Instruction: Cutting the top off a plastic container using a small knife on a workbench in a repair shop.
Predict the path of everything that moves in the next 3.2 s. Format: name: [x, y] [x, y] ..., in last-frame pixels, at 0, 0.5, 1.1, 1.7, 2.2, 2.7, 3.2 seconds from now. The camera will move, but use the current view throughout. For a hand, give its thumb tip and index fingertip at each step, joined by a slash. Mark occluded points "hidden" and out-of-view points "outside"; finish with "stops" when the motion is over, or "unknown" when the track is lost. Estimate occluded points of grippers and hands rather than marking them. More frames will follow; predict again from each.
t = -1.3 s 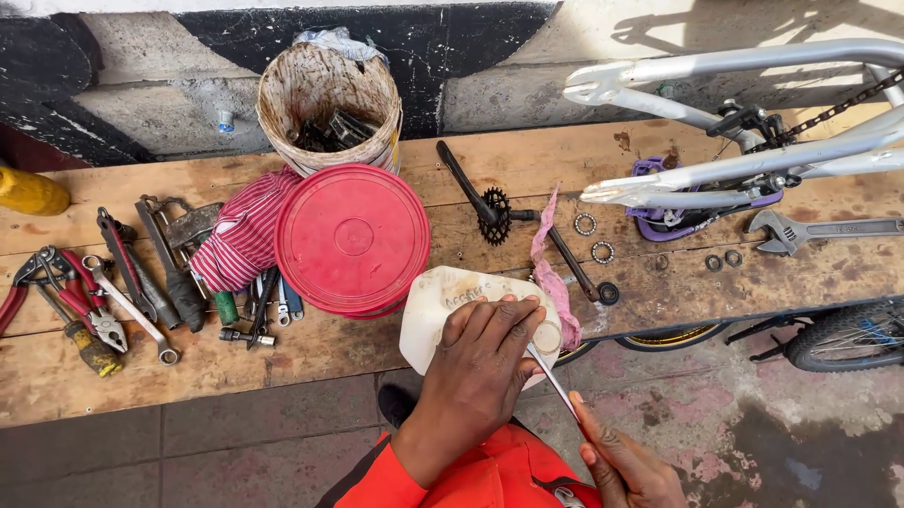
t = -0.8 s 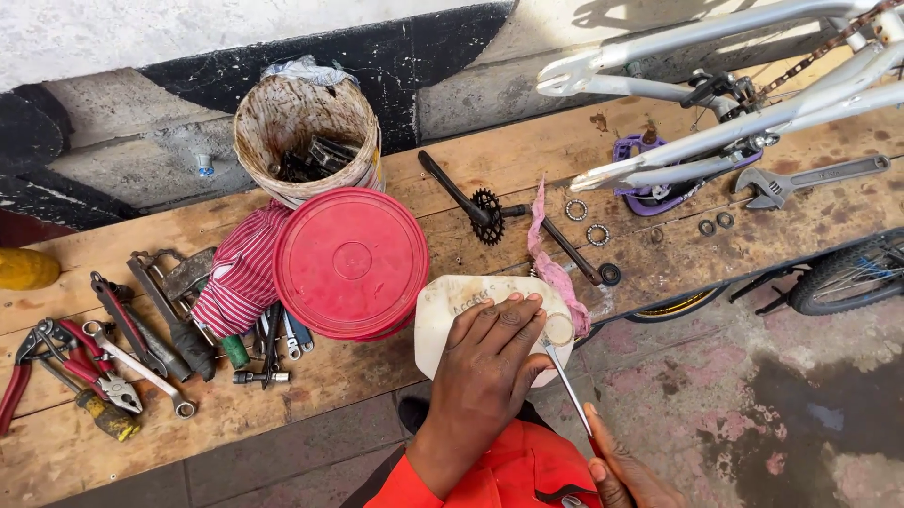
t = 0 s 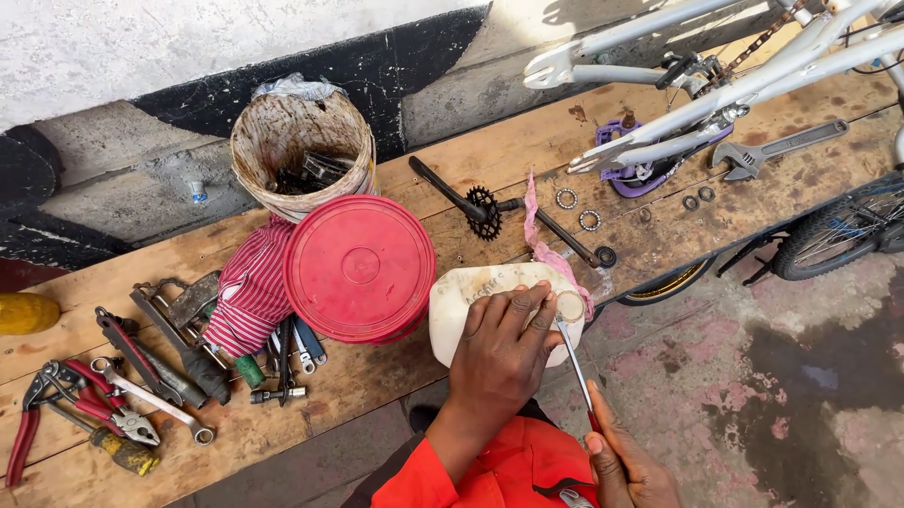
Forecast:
white plastic container: [501, 319] [507, 324] [508, 324] [514, 332] [504, 341] [485, 327] [475, 323]
thin metal tool with red handle: [586, 398] [643, 365] [596, 325] [580, 328] [581, 331] [574, 321] [556, 294]
left hand: [561, 331]/[553, 300] [588, 323]/[569, 321] [579, 315]/[569, 318] [555, 305]/[560, 304] [552, 312]/[568, 305] [535, 307]/[548, 296] [515, 288]/[516, 272]
right hand: [592, 433]/[595, 391] [630, 379]/[619, 382] [569, 334]/[563, 303] [564, 335]/[560, 308] [542, 345]/[554, 317] [523, 326]/[557, 343] [508, 307]/[549, 320]

